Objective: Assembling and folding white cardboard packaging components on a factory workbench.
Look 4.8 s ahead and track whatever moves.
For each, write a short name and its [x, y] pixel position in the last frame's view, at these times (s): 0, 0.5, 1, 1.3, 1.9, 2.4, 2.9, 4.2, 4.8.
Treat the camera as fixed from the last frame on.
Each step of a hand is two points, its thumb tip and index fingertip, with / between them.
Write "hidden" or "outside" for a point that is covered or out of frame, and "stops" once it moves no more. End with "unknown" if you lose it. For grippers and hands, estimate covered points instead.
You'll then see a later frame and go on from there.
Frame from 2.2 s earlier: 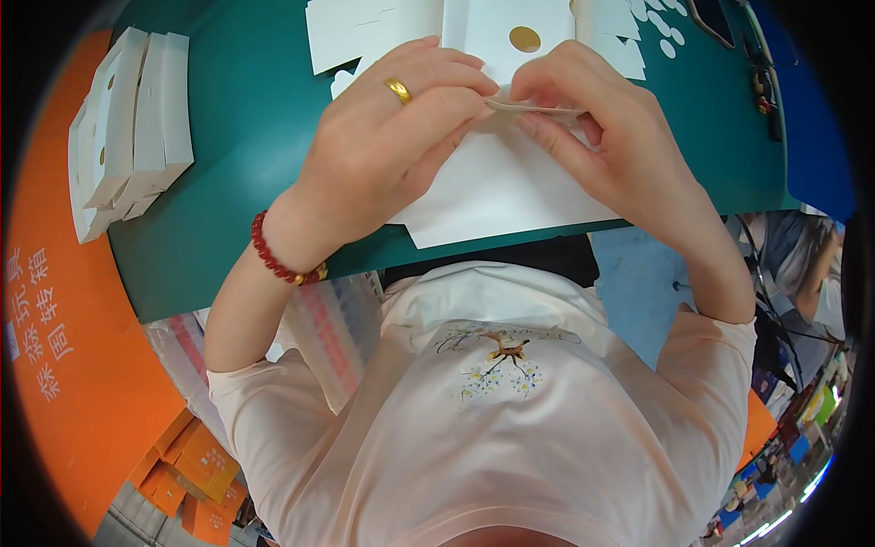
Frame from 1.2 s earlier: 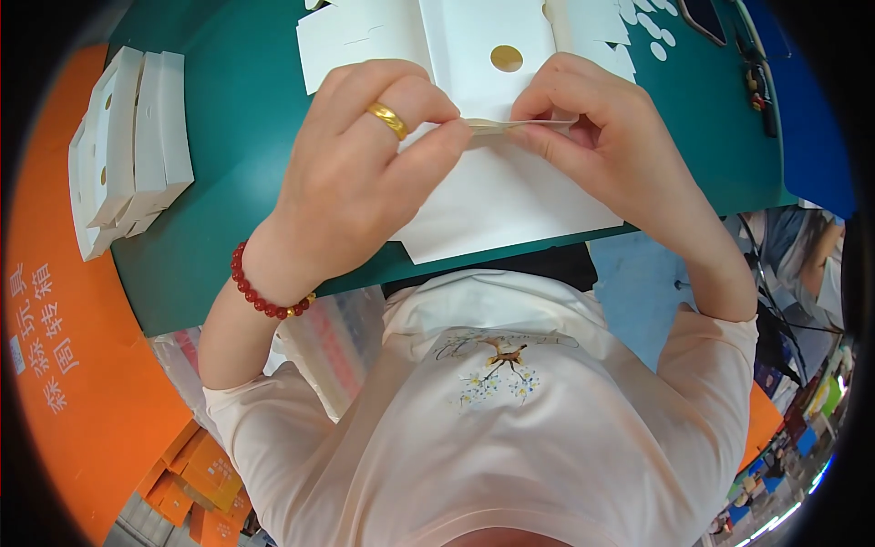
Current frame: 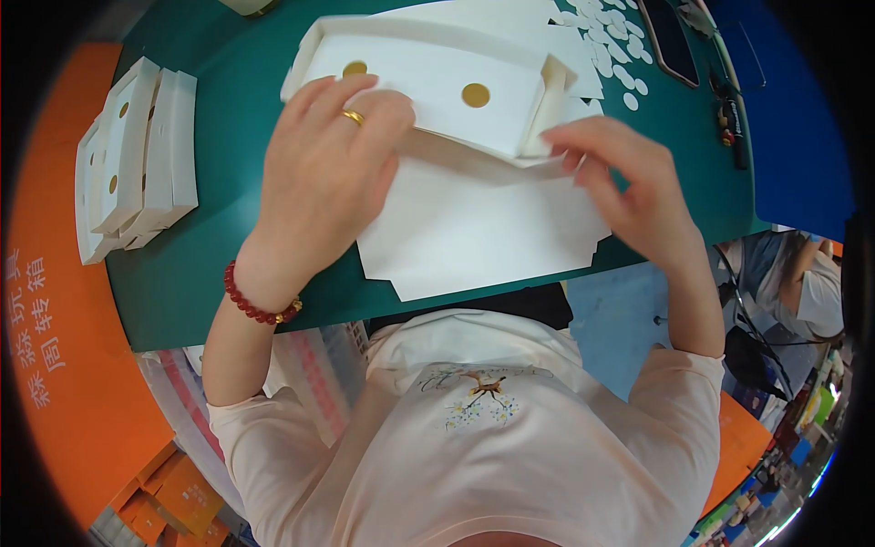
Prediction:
white folded cardboard tray with two holes: [424, 85] [427, 100] [430, 97] [422, 97] [433, 102] [440, 112] [438, 112] [448, 120] [448, 115]
left hand: [380, 141]/[409, 124] [440, 219]/[444, 212] [470, 222]/[462, 214] [466, 212]/[458, 210] [436, 225]/[438, 223] [433, 218]/[430, 213] [419, 216]/[427, 212] [428, 215]/[427, 205] [435, 209]/[448, 195]
right hand: [592, 160]/[550, 133] [545, 187]/[532, 172] [514, 190]/[529, 178] [513, 178]/[513, 167] [506, 200]/[501, 197] [502, 200]/[499, 197] [483, 200]/[490, 195] [485, 204]/[470, 196] [593, 175]/[536, 170]

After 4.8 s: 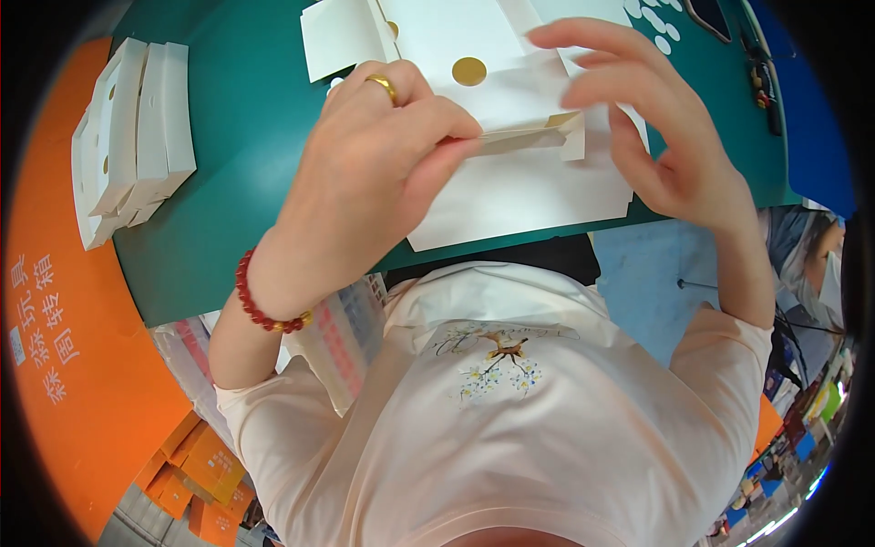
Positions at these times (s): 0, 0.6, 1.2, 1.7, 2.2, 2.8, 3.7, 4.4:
white folded cardboard tray with two holes: [458, 44] [464, 30] [464, 31] [460, 29] [456, 21] [457, 61] [402, 32] [61, 210]
left hand: [449, 148]/[462, 129] [482, 120]/[487, 116] [490, 123]/[494, 116] [488, 140]/[470, 123] [440, 150]/[447, 142] [413, 194]/[420, 183] [344, 173]/[338, 157] [73, 234]/[71, 237]
right hand: [628, 110]/[564, 97] [575, 120]/[568, 108] [557, 118]/[547, 104] [554, 123]/[559, 119] [544, 136]/[544, 126] [535, 202]/[530, 190] [598, 84]/[579, 58] [574, 87]/[559, 75]

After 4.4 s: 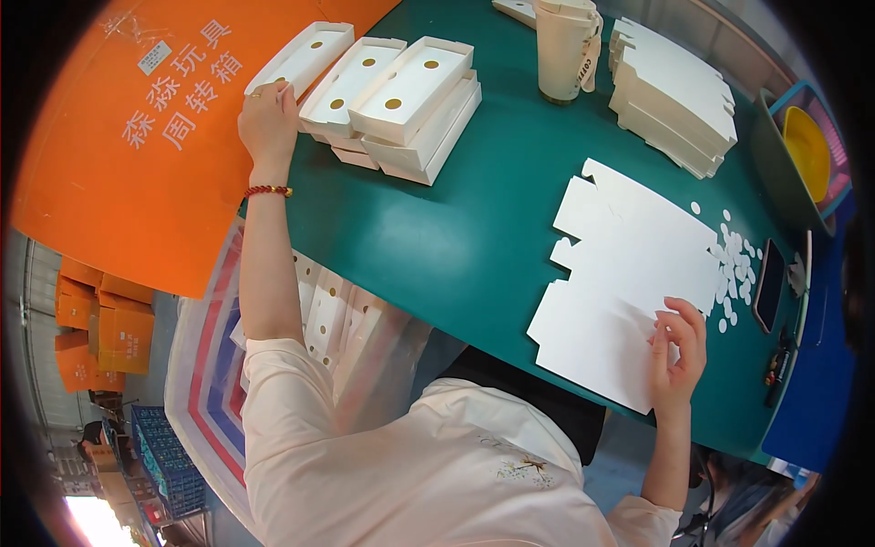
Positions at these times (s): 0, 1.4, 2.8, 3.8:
white folded cardboard tray with two holes: [301, 60] [331, 70] stops
left hand: [289, 87]/[283, 85] [556, 388]/[585, 353] [571, 385]/[605, 357] [582, 378]/[605, 345]
right hand: [662, 328]/[660, 318] [618, 376]/[629, 347] [689, 364]/[687, 359] [680, 378]/[682, 369]

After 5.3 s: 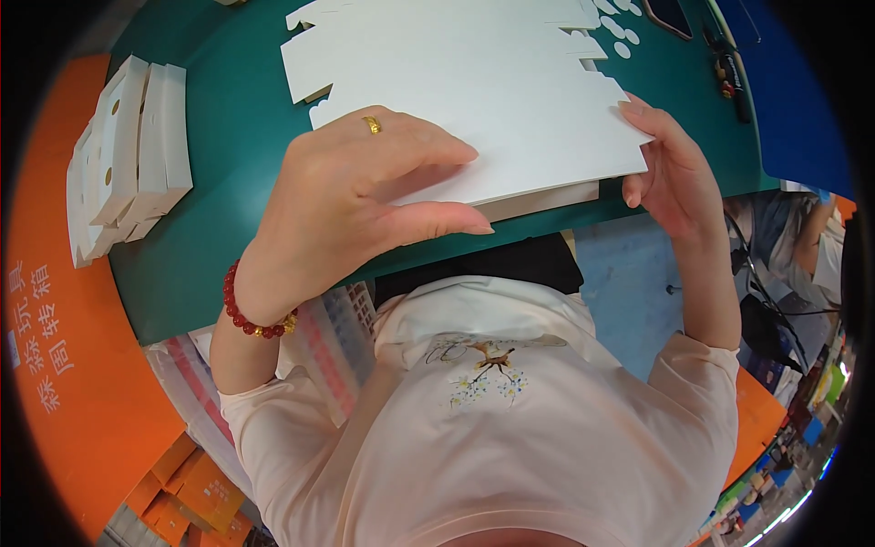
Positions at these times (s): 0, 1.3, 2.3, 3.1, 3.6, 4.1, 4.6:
bunch of flat white die-cut cardboard sheets: [465, 82] [467, 78] [464, 86] [463, 99] [449, 93] [423, 44] outside
small white cardboard scrap: hidden hidden [258, 161] outside hidden hidden hidden
left hand: [461, 224]/[458, 157] [429, 219]/[409, 114] [242, 168]/[242, 146] outside [257, 53]/[262, 86] [246, 74]/[261, 42] [271, 60]/[263, 35]
right hand: [640, 106]/[594, 94] [595, 99]/[562, 84] [593, 103]/[575, 76] [566, 116]/[550, 82] [606, 91]/[572, 66] [592, 110]/[573, 55] [606, 53]/[595, 22]

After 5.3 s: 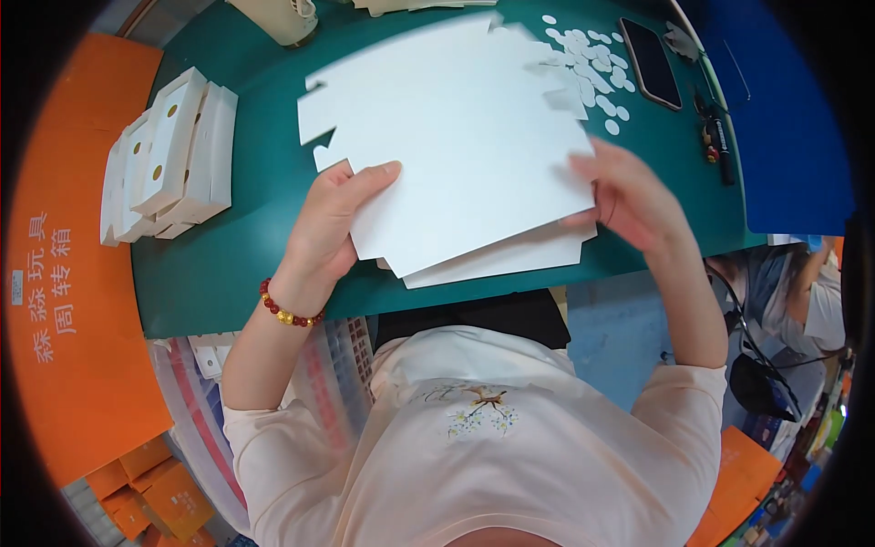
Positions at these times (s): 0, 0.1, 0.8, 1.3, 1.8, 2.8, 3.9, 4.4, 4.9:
bunch of flat white die-cut cardboard sheets: [451, 137] [454, 140] [468, 117] [465, 109] [464, 101] [470, 94] [480, 132] [484, 129] [489, 133]
left hand: [393, 159]/[397, 160] [396, 182]/[385, 201] [520, 226]/[529, 167] [504, 198]/[539, 157] [511, 172]/[532, 156] [529, 154]/[533, 147] [509, 211]/[538, 183] [498, 209]/[540, 166] [514, 215]/[543, 173]
right hand: [577, 147]/[555, 127] [572, 174]/[553, 153] [593, 152]/[568, 144] [623, 121]/[558, 120] [570, 157]/[556, 136] [555, 150]/[529, 150] [551, 181]/[540, 150] [558, 183]/[548, 152] [571, 186]/[556, 156]

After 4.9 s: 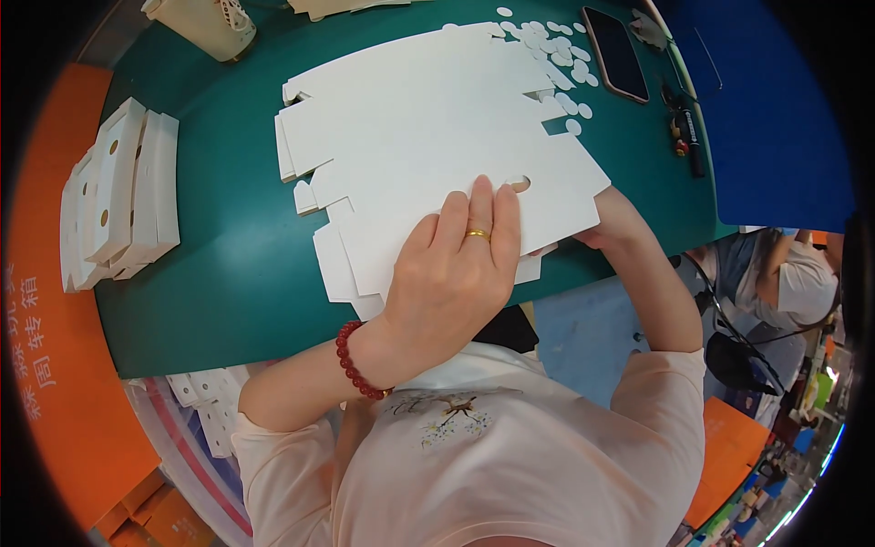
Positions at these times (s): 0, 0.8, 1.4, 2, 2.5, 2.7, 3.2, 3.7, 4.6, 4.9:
bunch of flat white die-cut cardboard sheets: [437, 144] [413, 148] [427, 124] [433, 138] [435, 141] [433, 138] [429, 145] [423, 146] [425, 126] [432, 118]
left hand: [469, 233]/[498, 187] [447, 226]/[457, 184] [450, 215]/[458, 159] [392, 266]/[405, 219] [384, 260]/[423, 217] [387, 254]/[409, 225] [398, 256]/[406, 220] [399, 255]/[410, 224] [388, 220]/[414, 198] [401, 216]/[426, 193]
right hand: [529, 193]/[512, 160] [537, 204]/[520, 193] [568, 151]/[555, 147] [507, 212]/[486, 199] [470, 218]/[449, 199] [467, 221]/[448, 200] [463, 232]/[445, 209] [460, 231]/[445, 211] [450, 218]/[435, 194] [452, 203]/[435, 184]

